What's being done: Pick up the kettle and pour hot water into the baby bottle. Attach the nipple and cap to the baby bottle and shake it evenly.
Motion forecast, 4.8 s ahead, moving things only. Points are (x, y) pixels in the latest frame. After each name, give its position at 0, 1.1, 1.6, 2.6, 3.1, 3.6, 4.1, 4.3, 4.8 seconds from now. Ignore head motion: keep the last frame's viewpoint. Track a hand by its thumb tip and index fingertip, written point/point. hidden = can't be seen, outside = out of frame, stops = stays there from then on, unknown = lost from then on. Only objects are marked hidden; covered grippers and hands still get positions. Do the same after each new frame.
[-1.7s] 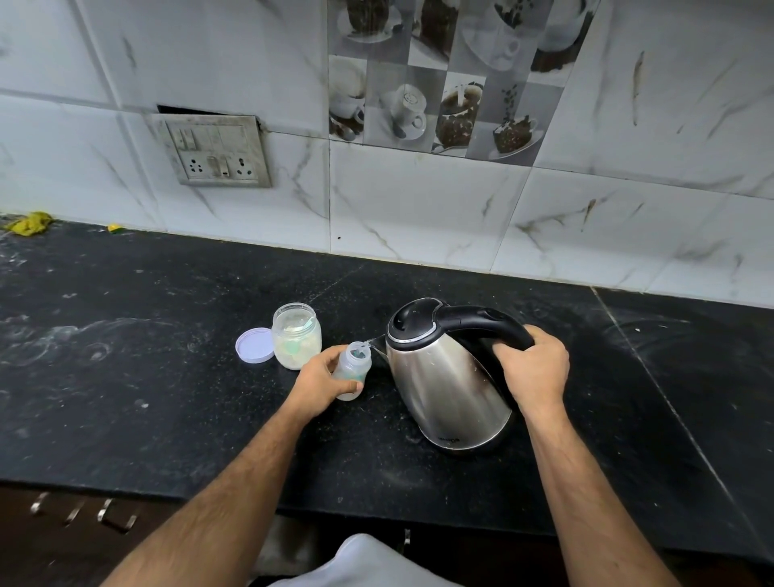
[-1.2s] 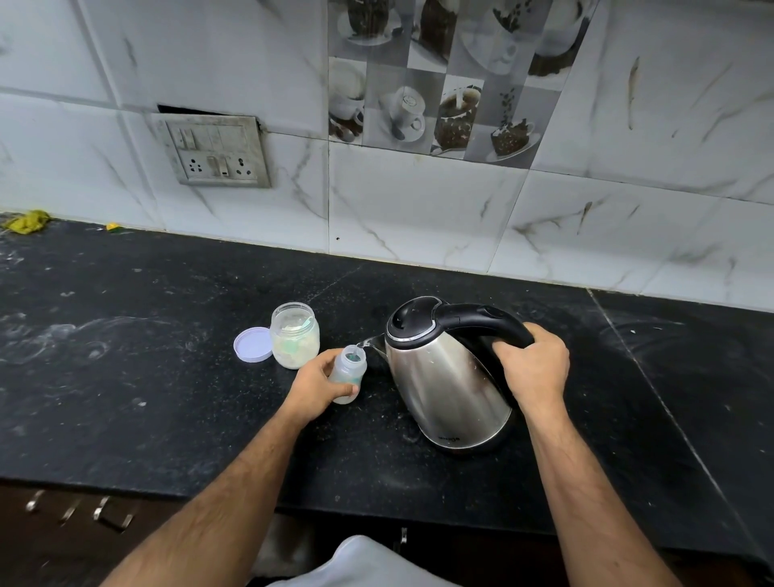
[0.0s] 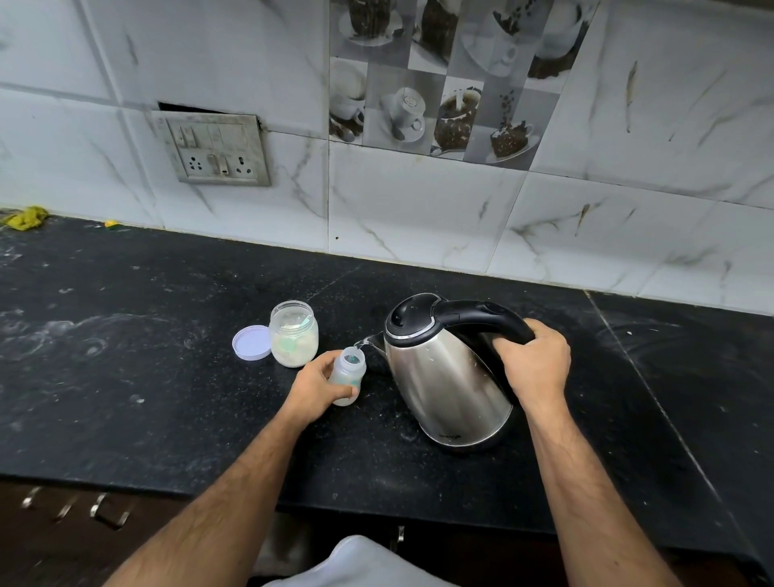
steel electric kettle: (447, 373) (446, 372) (445, 371) (427, 271) (402, 260) (400, 275) stops
translucent baby bottle: (347, 376) (345, 377) (346, 376) (354, 369) (355, 360) (355, 360) (351, 361) (350, 367) (364, 385)
left hand: (355, 397)/(351, 358) (352, 397)/(349, 358) (353, 396)/(350, 358) (362, 387)/(355, 354) (363, 377)/(357, 346) (363, 378)/(356, 345) (359, 380)/(353, 346) (358, 387)/(352, 352) (372, 406)/(368, 369)
right hand: (498, 339)/(500, 338) (497, 337)/(499, 336) (493, 335)/(497, 332) (483, 267)/(494, 260) (443, 264)/(450, 251) (437, 284)/(443, 269) (424, 321)/(424, 307) (389, 359)/(404, 342) (399, 349)/(403, 330)

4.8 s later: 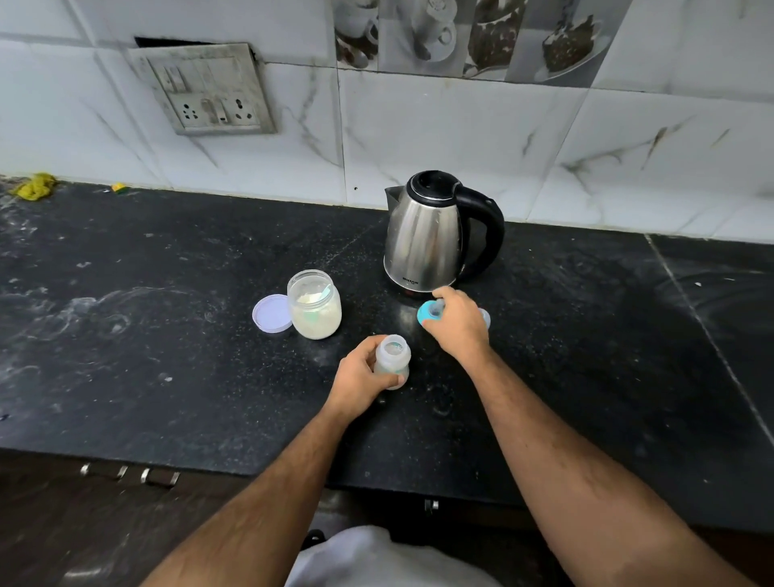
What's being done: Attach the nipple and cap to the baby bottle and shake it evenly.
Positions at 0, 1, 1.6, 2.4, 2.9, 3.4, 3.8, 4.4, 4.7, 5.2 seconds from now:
nipple with turquoise ring: (429, 312) (399, 347) (397, 342) (404, 348) stops
right hand: (429, 319)/(433, 297) (386, 358)/(404, 344) (386, 348)/(406, 341) (384, 364)/(397, 324) (396, 365)/(393, 335) (392, 364)/(401, 343) (394, 374)/(390, 337) (394, 371)/(388, 343) (378, 355)/(405, 343) (386, 363)/(396, 340)

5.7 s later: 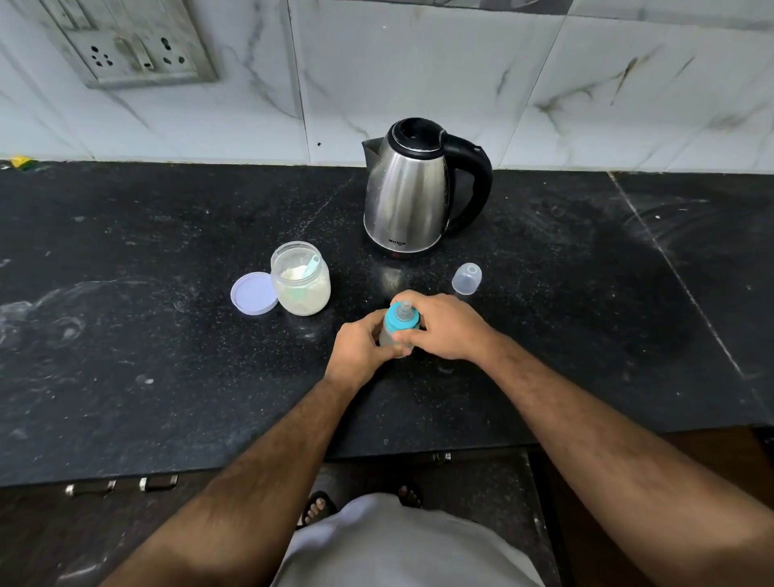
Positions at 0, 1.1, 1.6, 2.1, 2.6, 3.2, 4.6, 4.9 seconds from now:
translucent baby bottle: (393, 338) (392, 335) (393, 336) (391, 339) (385, 341) (384, 340) (402, 357) (420, 362)
nipple with turquoise ring: (402, 317) (392, 312) (392, 311) (388, 313) (387, 318) (388, 319) (408, 331) (437, 329)
clear plastic bottle cap: (467, 278) (472, 282) (467, 278) (441, 278) (394, 309) (391, 311) (413, 320) (447, 314)
left hand: (412, 352)/(399, 315) (404, 349)/(391, 308) (401, 347)/(386, 304) (396, 349)/(384, 309) (390, 351)/(382, 312) (384, 349)/(381, 314) (369, 398)/(346, 344) (382, 393)/(355, 339)
right hand: (395, 335)/(394, 307) (455, 302)/(474, 280) (462, 288)/(472, 261) (431, 285)/(445, 254) (389, 324)/(391, 290) (385, 327)/(391, 290) (394, 354)/(410, 317) (418, 350)/(438, 314)

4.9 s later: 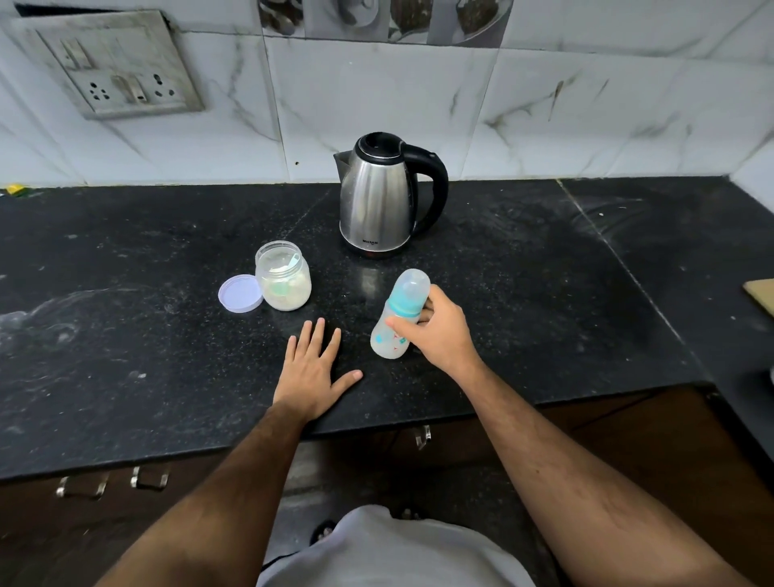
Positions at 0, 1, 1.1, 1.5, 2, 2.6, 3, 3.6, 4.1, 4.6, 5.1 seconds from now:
translucent baby bottle: (392, 334) (423, 298) (420, 301) (436, 258) (421, 299) (414, 308) (425, 290) (417, 309) (428, 271) (414, 301) (410, 295)
nipple with turquoise ring: (405, 304) (451, 250) (448, 253) (479, 215) (444, 244) (433, 250) (452, 235) (436, 251) (469, 228) (439, 246) (439, 243)
clear plastic bottle cap: (411, 286) (462, 232) (458, 234) (496, 201) (453, 222) (442, 228) (461, 217) (444, 228) (485, 217) (448, 226) (451, 225)
right hand: (389, 322)/(406, 292) (444, 261)/(476, 220) (441, 265)/(468, 223) (465, 229)/(492, 200) (440, 254)/(461, 208) (431, 261)/(448, 215) (444, 246)/(457, 212) (434, 261)/(444, 218) (459, 240)/(471, 214) (432, 257)/(445, 221) (437, 255)/(450, 218)

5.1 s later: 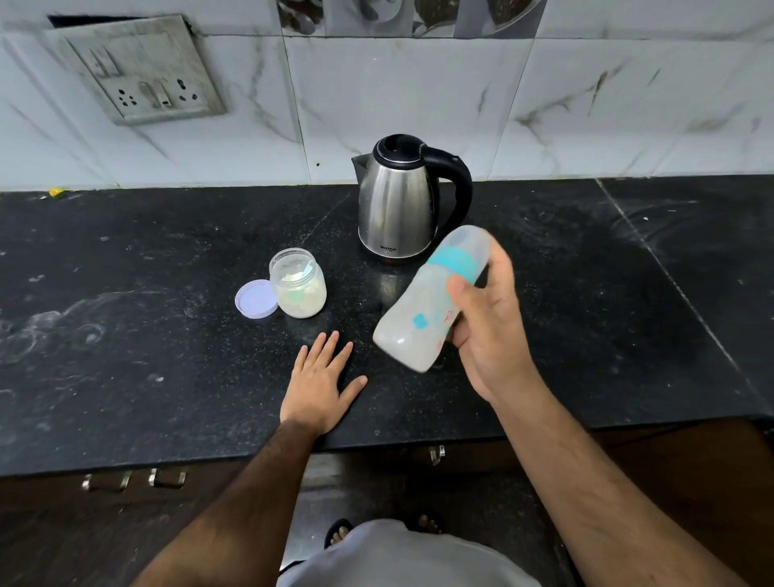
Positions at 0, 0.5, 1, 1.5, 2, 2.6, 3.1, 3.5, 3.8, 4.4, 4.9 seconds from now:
translucent baby bottle: (420, 318) (434, 299) (421, 330) (447, 291) (427, 337) (432, 327) (450, 308) (452, 296) (453, 300) (437, 315) (440, 296)
nipple with turquoise ring: (453, 263) (477, 250) (448, 270) (493, 248) (451, 273) (459, 263) (488, 254) (494, 249) (493, 252) (468, 257) (485, 245)
clear plastic bottle cap: (467, 243) (492, 236) (457, 248) (508, 235) (461, 253) (469, 244) (501, 238) (509, 237) (506, 239) (480, 238) (499, 230)
right hand: (450, 278)/(467, 234) (467, 266)/(484, 230) (449, 283)/(462, 235) (485, 261)/(491, 233) (447, 285)/(457, 241) (460, 275)/(465, 235) (485, 267)/(490, 232) (488, 263)/(492, 233) (487, 265)/(492, 234) (469, 268)/(473, 229) (477, 260)/(488, 226)

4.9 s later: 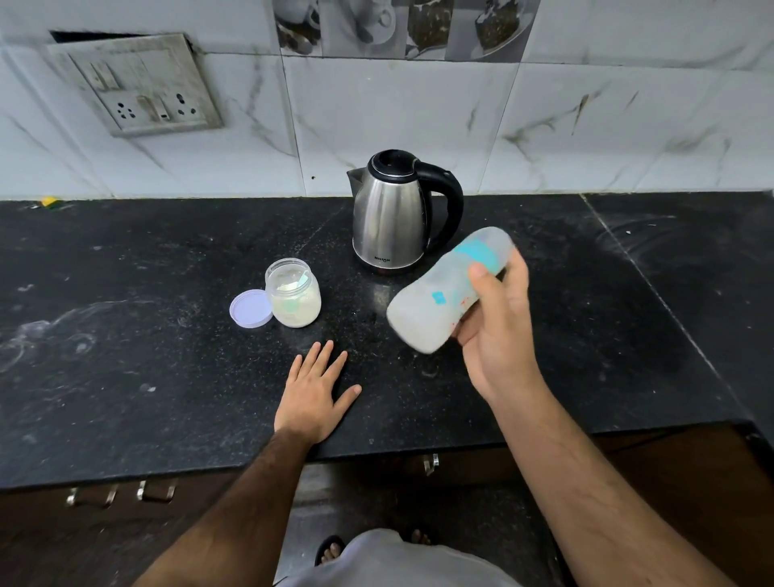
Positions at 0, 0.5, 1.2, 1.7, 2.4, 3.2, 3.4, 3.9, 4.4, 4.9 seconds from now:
translucent baby bottle: (434, 304) (428, 339) (426, 335) (434, 304) (416, 336) (412, 314) (412, 324) (420, 284) (422, 275) (422, 274)
nipple with turquoise ring: (476, 254) (452, 277) (451, 276) (475, 253) (440, 286) (428, 276) (421, 291) (424, 265) (425, 255) (424, 256)
clear plastic bottle cap: (490, 241) (460, 255) (462, 256) (489, 239) (451, 262) (437, 252) (425, 272) (427, 251) (425, 243) (425, 243)
left hand: (357, 383)/(342, 349) (356, 383)/(343, 348) (356, 383)/(342, 348) (357, 383)/(342, 349) (353, 368)/(342, 351) (392, 290)/(403, 279) (397, 303)/(406, 292) (402, 284)/(414, 265) (404, 276)/(418, 260) (403, 287)/(396, 265)
right hand: (469, 268)/(479, 237) (448, 287)/(457, 243) (452, 286)/(462, 244) (465, 271)/(480, 235) (423, 306)/(433, 271) (414, 302)/(422, 266) (408, 318)/(418, 282) (418, 285)/(422, 254) (421, 276)/(424, 248) (429, 285)/(448, 251)

